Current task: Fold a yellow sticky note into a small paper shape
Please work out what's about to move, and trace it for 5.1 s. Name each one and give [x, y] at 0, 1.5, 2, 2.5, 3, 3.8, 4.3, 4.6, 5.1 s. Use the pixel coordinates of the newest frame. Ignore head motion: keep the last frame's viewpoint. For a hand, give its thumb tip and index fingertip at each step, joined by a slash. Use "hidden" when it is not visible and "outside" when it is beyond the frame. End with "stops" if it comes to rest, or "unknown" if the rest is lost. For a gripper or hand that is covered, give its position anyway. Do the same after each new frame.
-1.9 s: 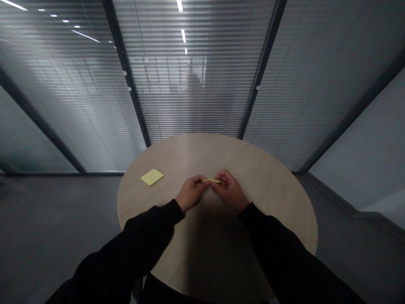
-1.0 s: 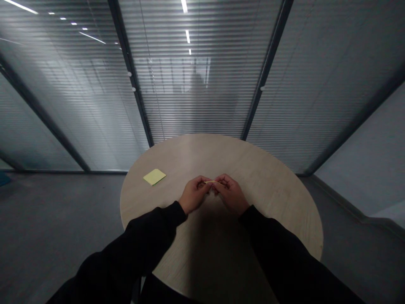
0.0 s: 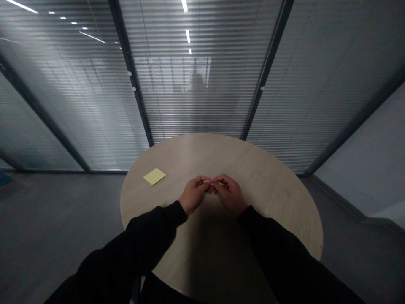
left hand: [212, 181]/[212, 183] [213, 181]/[213, 181] [212, 180]/[211, 184] [212, 180]/[211, 182] [210, 180]/[207, 184] [213, 181]/[213, 181] [212, 181]/[210, 181] [209, 179]/[208, 184] [207, 179]/[205, 190]

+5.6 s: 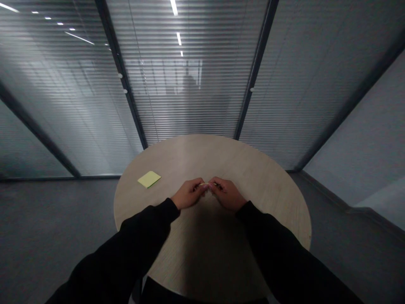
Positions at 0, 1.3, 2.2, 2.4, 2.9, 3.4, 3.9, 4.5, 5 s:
left hand: [208, 185]/[205, 192] [209, 184]/[208, 187] [209, 184]/[209, 185] [209, 184]/[209, 185] [209, 183]/[210, 184] [210, 183]/[214, 184] [205, 177]/[210, 182] [207, 178]/[210, 183] [210, 184]/[212, 188]
right hand: [209, 184]/[209, 191] [210, 183]/[207, 181] [209, 183]/[210, 182] [208, 184]/[210, 182] [209, 184]/[209, 182] [211, 182]/[209, 182] [209, 185]/[204, 180] [210, 183]/[210, 178] [210, 181]/[212, 176]

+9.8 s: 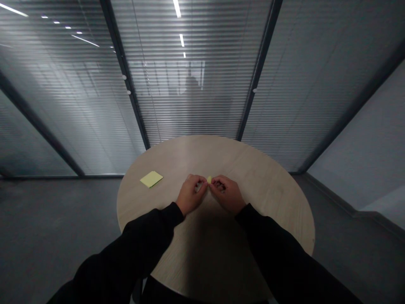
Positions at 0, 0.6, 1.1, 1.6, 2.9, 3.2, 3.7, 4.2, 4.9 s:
left hand: [207, 184]/[206, 184] [209, 184]/[208, 181] [208, 184]/[206, 185] [209, 185]/[207, 187] [214, 190]/[211, 192] [213, 189]/[210, 193] [210, 188]/[211, 192] [210, 184]/[209, 189] [210, 185]/[212, 185]

